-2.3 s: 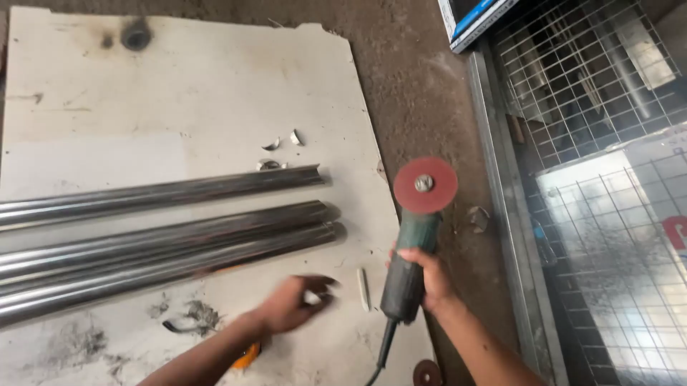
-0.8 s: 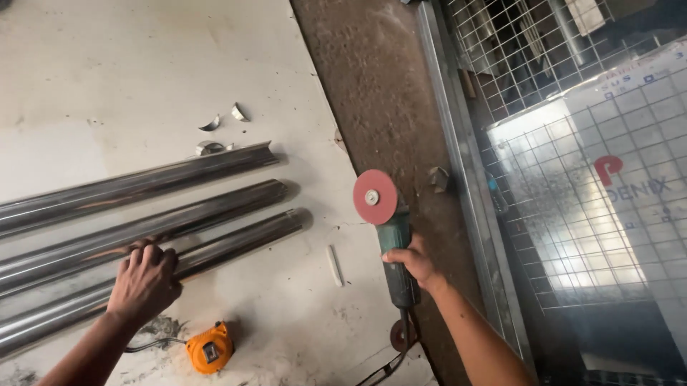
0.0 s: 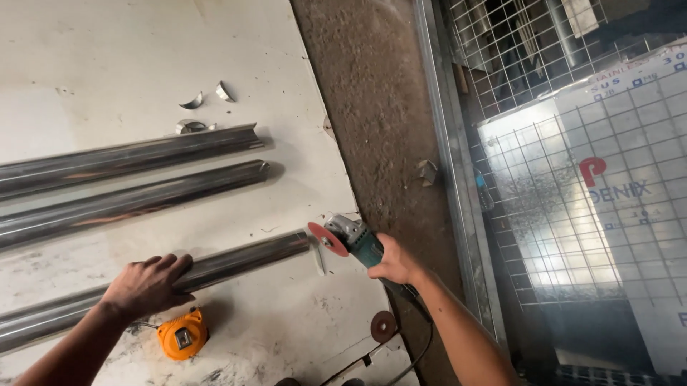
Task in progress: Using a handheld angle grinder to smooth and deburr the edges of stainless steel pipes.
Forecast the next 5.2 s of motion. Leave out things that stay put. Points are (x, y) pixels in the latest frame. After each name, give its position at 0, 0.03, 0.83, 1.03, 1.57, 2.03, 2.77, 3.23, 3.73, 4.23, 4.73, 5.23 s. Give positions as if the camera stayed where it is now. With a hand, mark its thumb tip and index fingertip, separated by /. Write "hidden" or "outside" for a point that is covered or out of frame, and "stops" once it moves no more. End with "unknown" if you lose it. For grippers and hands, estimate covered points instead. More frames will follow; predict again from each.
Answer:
green angle grinder with red disc: (360, 242) (359, 244) (351, 232) (352, 230) (351, 230) (351, 230) (351, 229) (350, 230) (349, 229) stops
left hand: (194, 300)/(187, 262) (192, 297)/(186, 264) (184, 290)/(183, 257) stops
right hand: (372, 273)/(376, 256) (372, 274)/(376, 257) (366, 259)/(368, 241) (367, 258)/(366, 240) (368, 258)/(366, 241) (367, 258)/(364, 240) (366, 257)/(361, 238) (365, 256)/(362, 240) stops

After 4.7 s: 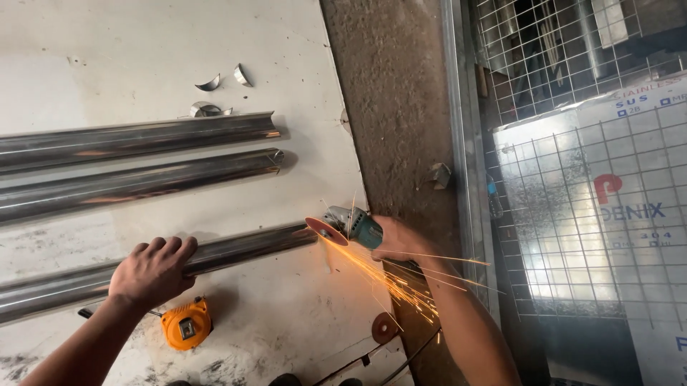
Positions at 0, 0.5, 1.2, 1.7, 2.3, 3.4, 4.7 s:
green angle grinder with red disc: (361, 228) (358, 228) (356, 228) (354, 229) (362, 239) (358, 244) (353, 244)
right hand: (376, 256)/(372, 236) (373, 258)/(372, 238) (371, 257)/(370, 238) (369, 259)/(368, 241) (370, 271)/(372, 257) (367, 276)/(373, 259) (361, 273)/(360, 260)

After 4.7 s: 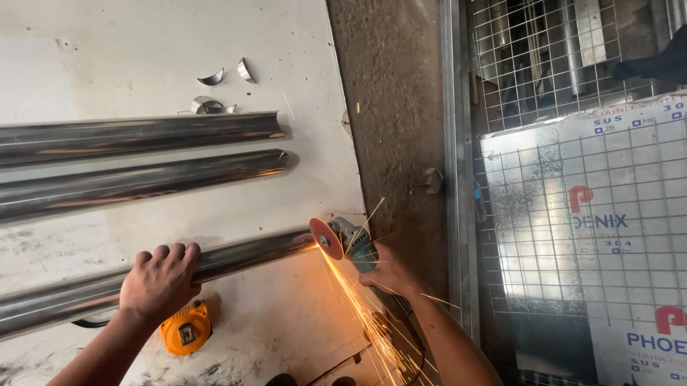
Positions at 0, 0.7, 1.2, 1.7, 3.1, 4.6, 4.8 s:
green angle grinder with red disc: (357, 250) (359, 255) (368, 267) (362, 265) (355, 261) (357, 267) (357, 268)
stainless steel pipe: (159, 278) (162, 279) (166, 270) (166, 272) (162, 275) (171, 268) (172, 268)
left hand: (195, 286)/(189, 252) (202, 289)/(191, 249) (200, 284)/(194, 249) (203, 283)/(197, 247) (203, 281)/(197, 248) (207, 274)/(196, 246) (206, 274)/(196, 249)
right hand: (365, 280)/(363, 266) (360, 283)/(369, 270) (365, 296)/(376, 285) (361, 293)/(368, 279) (355, 293)/(360, 277) (353, 295)/(361, 282) (353, 297)/(361, 283)

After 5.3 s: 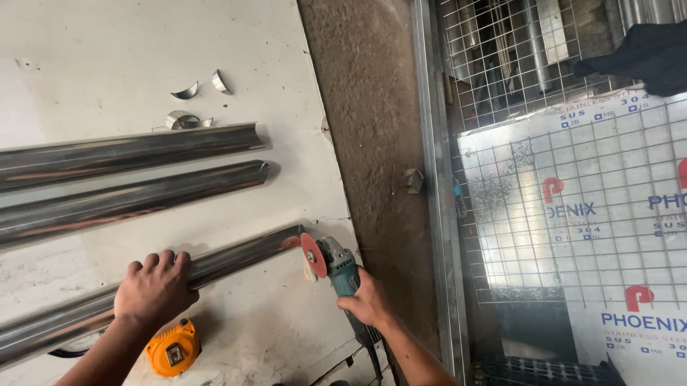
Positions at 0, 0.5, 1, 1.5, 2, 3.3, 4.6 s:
stainless steel pipe: (153, 287) (152, 289) (152, 291) (155, 294) (164, 285) (167, 284) (175, 285)
left hand: (193, 293)/(181, 265) (193, 292)/(181, 264) (192, 294)/(178, 266) (195, 299)/(181, 265) (206, 291)/(190, 261) stops

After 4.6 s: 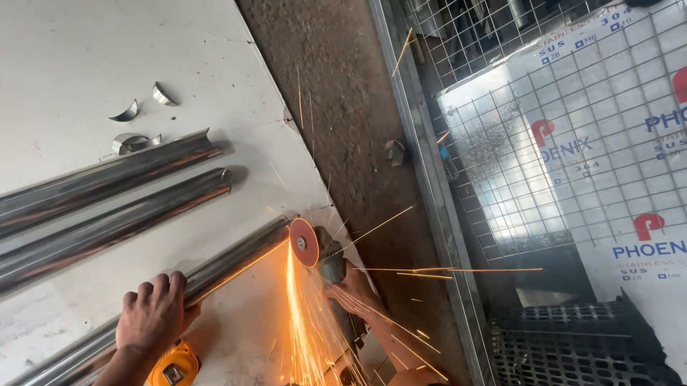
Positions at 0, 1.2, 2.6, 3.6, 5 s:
stainless steel pipe: (166, 307) (184, 294) (187, 293) (189, 291) (180, 297)
right hand: (326, 294)/(331, 279) (317, 302)/(327, 290) (312, 296)/(322, 283) (321, 278)/(327, 268) (314, 297)/(322, 288)

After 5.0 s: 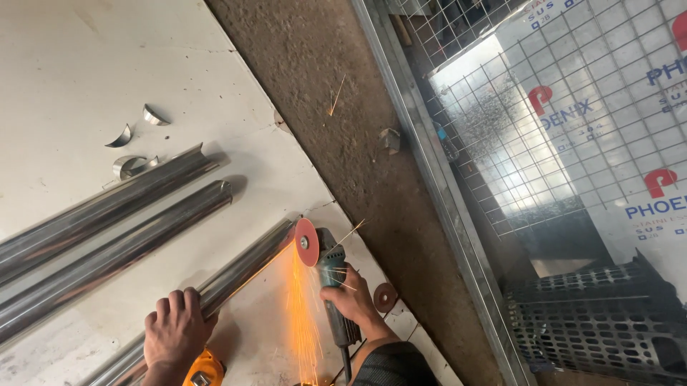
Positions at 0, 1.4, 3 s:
green angle grinder with red disc: (331, 270) (358, 235) (318, 235)
stainless steel pipe: (199, 308) (182, 323) (129, 346)
left hand: (219, 320)/(188, 301) (199, 332)/(187, 308) (175, 335)/(165, 301)
right hand: (325, 294)/(332, 284) (364, 264)/(366, 246) (340, 259)/(326, 233)

